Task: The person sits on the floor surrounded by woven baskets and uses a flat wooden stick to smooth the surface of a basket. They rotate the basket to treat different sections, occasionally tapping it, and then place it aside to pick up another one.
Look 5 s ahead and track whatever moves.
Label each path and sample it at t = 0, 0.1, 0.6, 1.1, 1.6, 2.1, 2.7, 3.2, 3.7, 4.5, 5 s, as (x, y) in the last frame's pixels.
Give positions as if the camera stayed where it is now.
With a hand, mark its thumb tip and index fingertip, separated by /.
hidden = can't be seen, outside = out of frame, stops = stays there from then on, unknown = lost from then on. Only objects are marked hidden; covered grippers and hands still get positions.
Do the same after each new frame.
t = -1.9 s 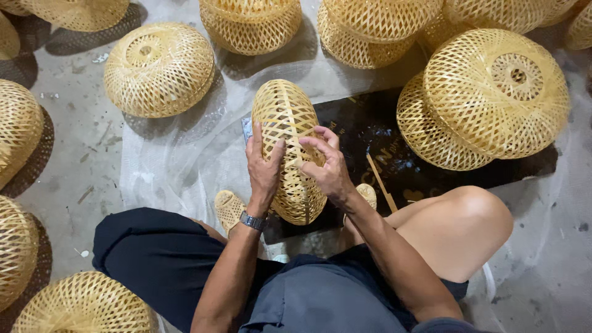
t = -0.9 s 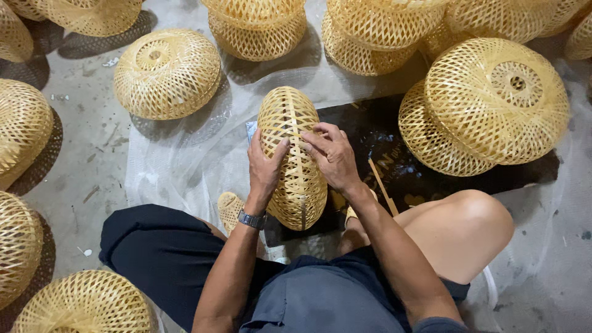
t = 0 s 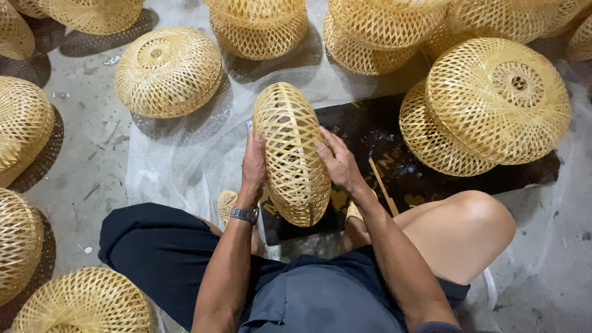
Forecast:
round woven bamboo basket: (291, 154) (292, 153) (289, 151) (291, 153) (300, 154) (305, 153) (300, 150) (303, 148) (305, 153) (295, 156) (301, 156)
left hand: (259, 135)/(258, 122) (258, 135)/(258, 122) (262, 135)/(249, 123) (295, 149)/(269, 124) (306, 160)/(281, 126) (303, 153)/(281, 127) (272, 140)/(262, 129) (272, 140)/(261, 127) (279, 139)/(275, 123) (296, 156)/(269, 128) (300, 151)/(277, 128)
right hand: (319, 144)/(324, 126) (319, 144)/(323, 126) (313, 149)/(320, 126) (312, 162)/(322, 130) (320, 167)/(323, 127) (324, 156)/(342, 120) (338, 139)/(328, 130) (336, 139)/(337, 123) (333, 141)/(336, 125) (316, 155)/(327, 130) (323, 151)/(331, 130)

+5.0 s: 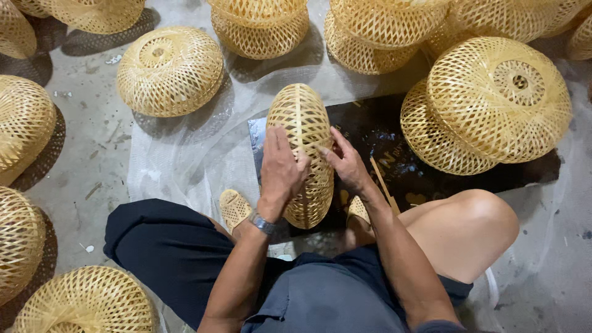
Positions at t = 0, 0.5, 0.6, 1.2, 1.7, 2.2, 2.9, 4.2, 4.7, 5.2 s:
round woven bamboo basket: (301, 154) (303, 147) (302, 148) (305, 146) (298, 153) (301, 151) (312, 146) (317, 133) (304, 111) (300, 89)
left hand: (299, 150)/(277, 126) (270, 141)/(284, 139) (268, 140)/(282, 136) (269, 141)/(261, 130) (261, 141)/(275, 141) (264, 137)/(281, 136) (278, 141)/(294, 138) (189, 111)/(198, 109) (197, 101)/(192, 87) (210, 119)/(195, 92)
right hand: (323, 149)/(331, 128) (350, 130)/(346, 122) (352, 129)/(343, 122) (349, 130)/(342, 122) (334, 142)/(327, 137) (343, 133)/(331, 131) (359, 127)/(331, 129) (313, 128)/(324, 105) (294, 127)/(297, 98) (289, 107)/(296, 87)

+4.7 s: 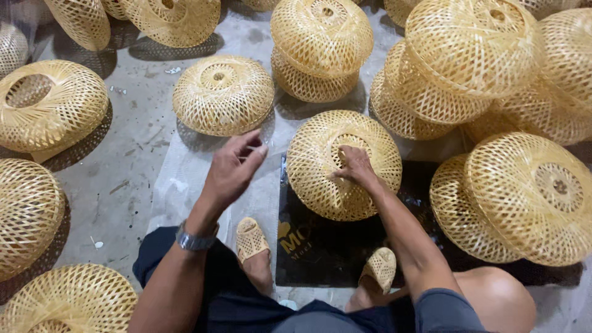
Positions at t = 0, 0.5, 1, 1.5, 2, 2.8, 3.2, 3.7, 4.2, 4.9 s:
round woven bamboo basket: (344, 165) (343, 141) (335, 153) (319, 91) (285, 20) (220, 67) (228, 74) stops
left hand: (265, 151)/(261, 134) (274, 172)/(267, 143) (281, 201)/(276, 164) (292, 222)/(290, 176) (304, 230)/(304, 181) (302, 210)/(304, 191) (293, 205)/(298, 179) (234, 168)/(201, 123) (152, 300)/(118, 298) outside
right hand: (331, 178)/(341, 151) (328, 156)/(339, 138) (326, 157)/(336, 131) (311, 108)/(319, 73) (272, 34)/outside (203, 75)/(203, 47) (213, 85)/(214, 62) (303, 234)/(306, 226) (310, 233)/(317, 221) (313, 232)/(321, 222)

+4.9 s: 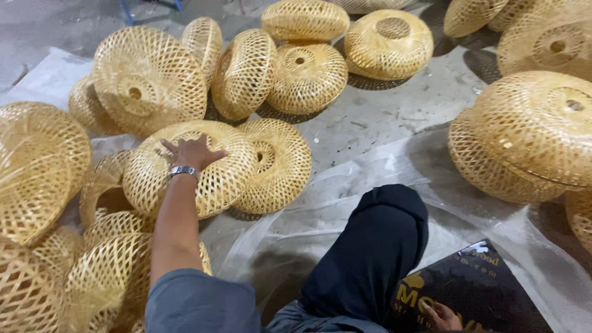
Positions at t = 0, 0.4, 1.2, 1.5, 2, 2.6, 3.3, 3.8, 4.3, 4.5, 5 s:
round woven bamboo basket: (190, 169) (203, 152) (567, 180) (579, 294) (477, 308) (461, 309) outside outside outside outside (466, 288)
flat wooden stick: outside outside outside outside outside outside outside outside (556, 220) (579, 290) outside
left hand: (228, 154)/(203, 137) (238, 151)/(217, 124) (502, 221)/(575, 171) (520, 318)/(591, 292) (436, 329)/(490, 321) (434, 327)/(478, 317) outside outside (588, 231)/outside (578, 258)/(588, 259) (431, 237)/(405, 212)
right hand: (417, 293)/(427, 295) (438, 310)/(452, 304) outside outside outside outside outside outside outside outside outside

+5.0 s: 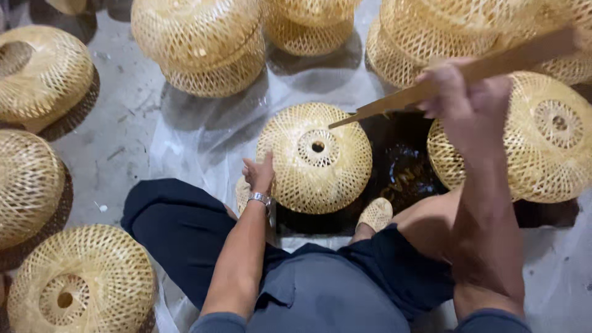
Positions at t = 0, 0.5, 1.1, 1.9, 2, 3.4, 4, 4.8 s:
flat wooden stick: (449, 80) (347, 112) (336, 127) (329, 123) (328, 124) (339, 121) (341, 121) (331, 123)
left hand: (271, 155)/(243, 161) (280, 168)/(252, 175) (286, 176)/(256, 175) stops
right hand: (447, 64)/(429, 76) (338, 103)/(340, 110) (326, 126)/(332, 128) (316, 125)/(321, 125) (316, 127)/(320, 127) (329, 125)/(332, 122) (328, 124)/(336, 127) (325, 125)/(330, 124)

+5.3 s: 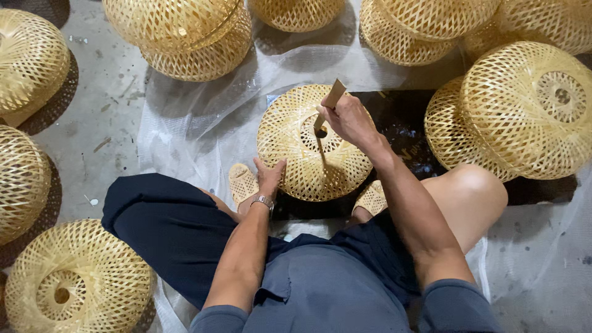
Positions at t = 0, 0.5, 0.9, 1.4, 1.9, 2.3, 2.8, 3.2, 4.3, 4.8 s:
flat wooden stick: (328, 105) (480, 70) (426, 145) (396, 186) stops
left hand: (285, 162)/(252, 159) (266, 149)/(250, 154) (262, 147)/(251, 149) (254, 130)/(248, 134) (259, 130)/(249, 134) (273, 132)/(255, 136) (274, 132)/(255, 137) (274, 134)/(256, 137) (289, 139)/(255, 137) (289, 139)/(254, 137)
right hand: (320, 110)/(328, 113) (542, 54)/(497, 63) (464, 145)/(460, 149) (464, 145)/(464, 136) (386, 111)/(396, 107) (372, 127)/(386, 138) (368, 128)/(383, 137) (354, 126)/(390, 121) (350, 143)/(394, 140) (348, 146)/(393, 137)

